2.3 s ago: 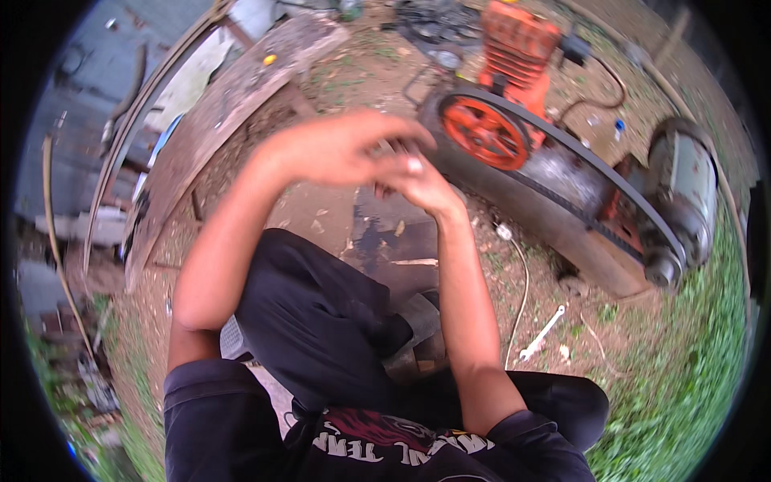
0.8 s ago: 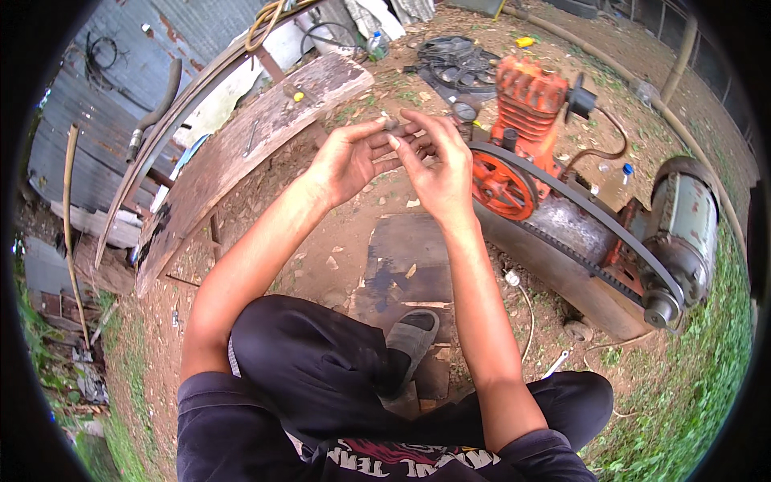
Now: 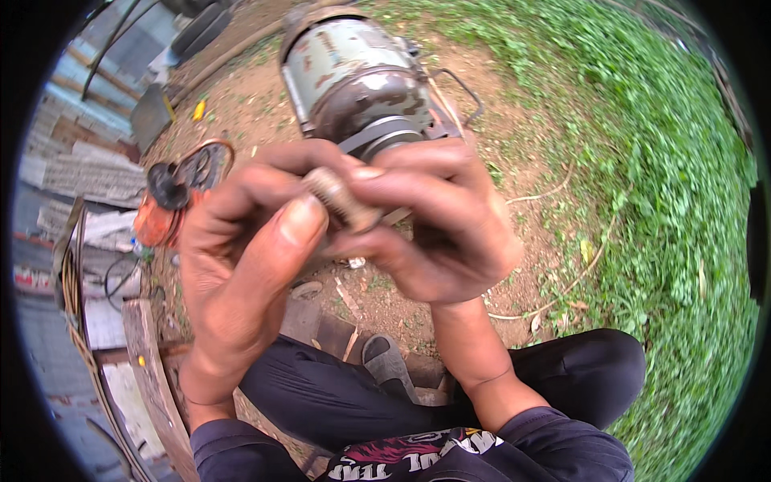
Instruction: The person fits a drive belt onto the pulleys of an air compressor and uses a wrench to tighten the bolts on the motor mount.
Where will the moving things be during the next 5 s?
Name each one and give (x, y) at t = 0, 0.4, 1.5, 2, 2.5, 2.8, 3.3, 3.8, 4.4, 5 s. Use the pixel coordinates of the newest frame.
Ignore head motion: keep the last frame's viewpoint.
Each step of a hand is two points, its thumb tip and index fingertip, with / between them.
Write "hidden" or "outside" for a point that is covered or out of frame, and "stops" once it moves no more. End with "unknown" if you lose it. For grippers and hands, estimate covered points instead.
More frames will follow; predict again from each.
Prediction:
left hand: (304, 235)/(321, 209) (426, 323)/(450, 283) (398, 314)/(414, 276) (394, 315)/(409, 280) (397, 316)/(406, 285) (401, 304)/(409, 276) (427, 161)/(405, 131) (429, 138)/(423, 136) stops
right hand: (333, 231)/(358, 170) (445, 162)/(445, 156) (435, 146)/(435, 142) (427, 140)/(420, 133) (422, 142)/(418, 127) (425, 140)/(420, 124) (455, 161)/(447, 152) (453, 165)/(447, 156) (449, 166)/(443, 158) (449, 160)/(444, 152)

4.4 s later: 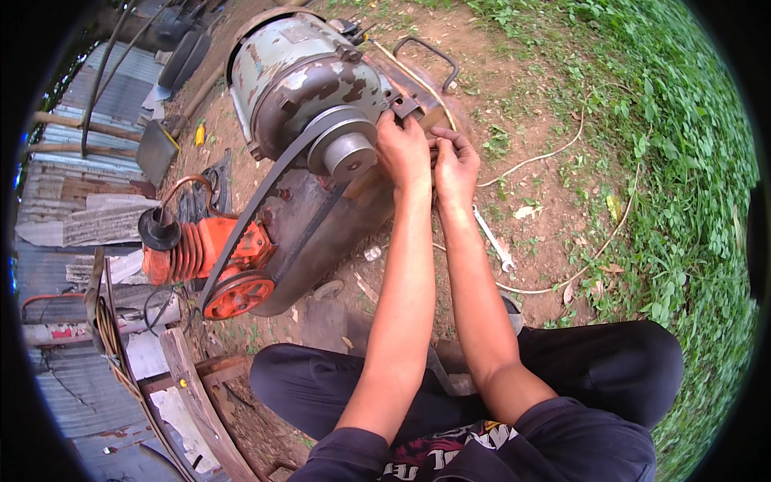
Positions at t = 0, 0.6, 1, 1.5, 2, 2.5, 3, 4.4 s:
left hand: (407, 104)/(402, 111) (411, 109)/(408, 107) (414, 117)/(409, 107) (396, 114)/(392, 109) (409, 116)/(398, 114) (411, 115)/(404, 115) (412, 124)/(398, 115) (231, 48)/(274, 46)
right hand: (441, 139)/(433, 132) (438, 133)/(431, 126) (438, 133)/(431, 123) (438, 133)/(432, 125) (449, 129)/(447, 120) (421, 125)/(423, 113) (413, 134)/(416, 118) (349, 138)/(362, 121)

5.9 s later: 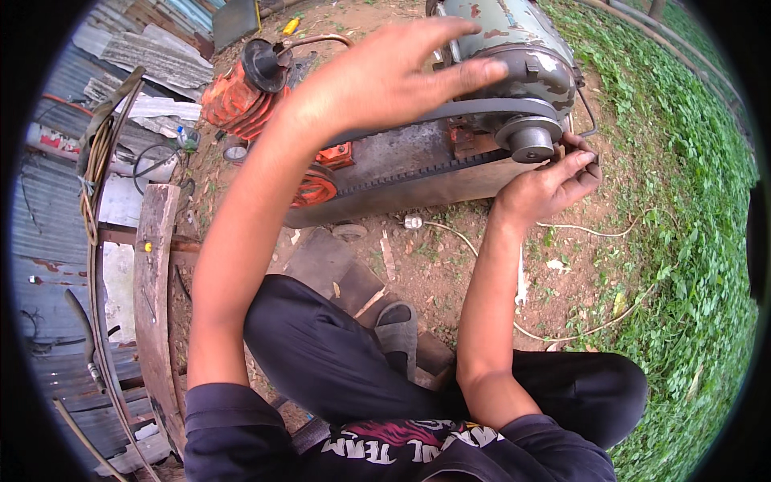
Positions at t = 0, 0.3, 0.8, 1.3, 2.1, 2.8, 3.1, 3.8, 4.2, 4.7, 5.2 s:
left hand: (491, 82)/(470, 22) (478, 76)/(478, 38) (474, 81)/(478, 39) (459, 152)/(449, 155) (444, 129)/(436, 105) (449, 134)/(450, 108) stops
right hand: (589, 155)/(578, 146) (580, 134)/(579, 126) (584, 136)/(586, 126) (593, 139)/(590, 132) (499, 159)/(506, 153) (491, 154)/(498, 152) (488, 143)/(498, 134) (476, 146)/(484, 135) (484, 145)/(484, 130) (476, 147)/(481, 132) (473, 145)/(480, 130)

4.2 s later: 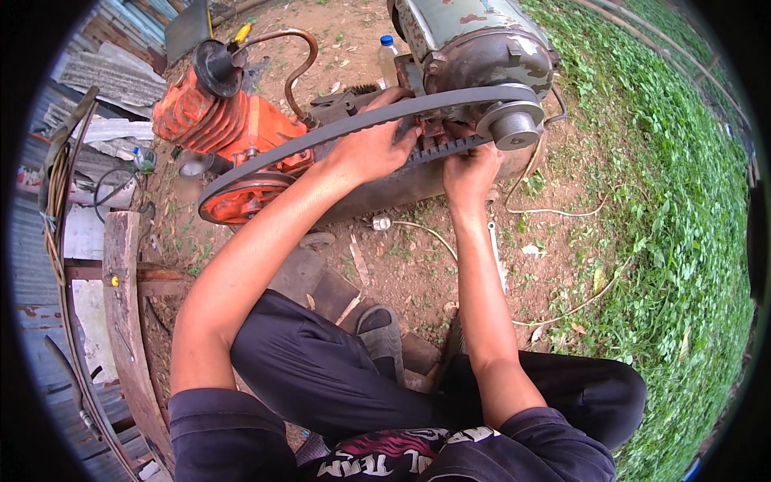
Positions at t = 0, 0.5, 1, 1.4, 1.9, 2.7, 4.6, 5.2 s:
left hand: (418, 132)/(415, 100) (416, 133)/(415, 104) (414, 133)/(417, 104) (416, 130)/(415, 103) (416, 131)/(416, 100) (415, 128)/(415, 98) (421, 108)/(417, 99) (424, 111)/(418, 102)
right hand: (453, 138)/(452, 122) (444, 140)/(449, 124) (441, 138)/(448, 122) (439, 139)/(443, 120) (436, 142)/(443, 126) (440, 139)/(444, 123) (454, 138)/(459, 120) (464, 133)/(458, 119)

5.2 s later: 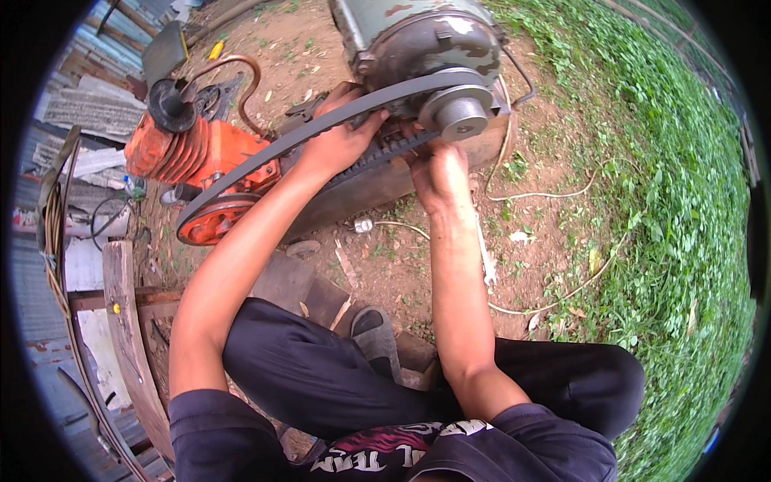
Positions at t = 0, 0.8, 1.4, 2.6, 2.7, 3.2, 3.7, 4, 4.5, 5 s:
grey electric motor with pulley: (422, 46) (422, 46) (422, 46) (413, 44) (411, 43) (402, 46) (438, 37) (435, 32) (422, 31) (426, 51)
left hand: (380, 111)/(374, 103) (357, 114)/(356, 97) (356, 119)/(353, 104) (356, 120)/(355, 107) (358, 120)/(356, 109) (356, 121)/(355, 109) (358, 118)/(355, 104) (351, 119)/(347, 103) (343, 113)/(340, 107) (350, 118)/(350, 102)
right hand: (425, 127)/(418, 113) (519, 118)/(504, 129) (585, 90)/(566, 107) (446, 113)/(486, 63) (455, 107)/(481, 65) (461, 105)/(468, 69) (371, 140)/(505, 104) (391, 117)/(451, 63) (394, 116)/(437, 59) (409, 148)/(503, 130)

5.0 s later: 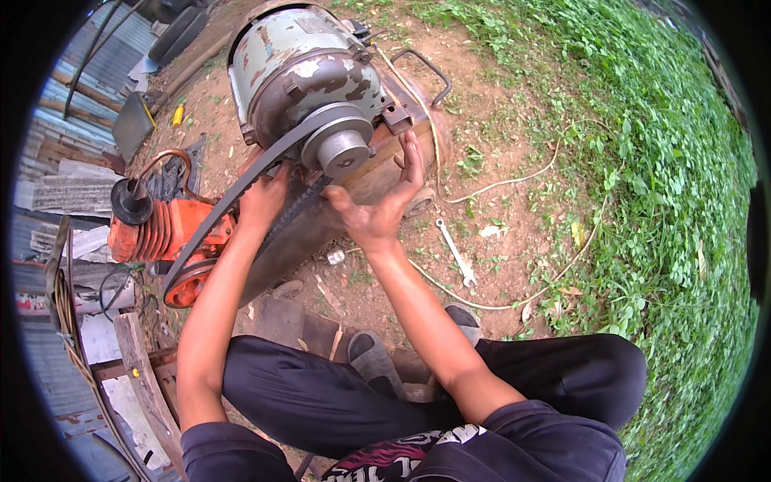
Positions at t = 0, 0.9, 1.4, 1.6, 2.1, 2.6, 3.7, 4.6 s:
left hand: (285, 165)/(281, 151) (297, 152)/(294, 142) (277, 144)/(281, 134) (278, 146)/(284, 136) (269, 150)/(284, 141) (298, 162)/(292, 148) (303, 150)/(294, 131) (317, 175)/(310, 164)
right hand: (323, 188)/(410, 140) (372, 149)/(365, 159) (336, 156)/(327, 156) (338, 154)/(327, 158) (338, 149)/(335, 158) (330, 150)/(327, 159) (336, 149)/(331, 157) (400, 169)/(403, 165)

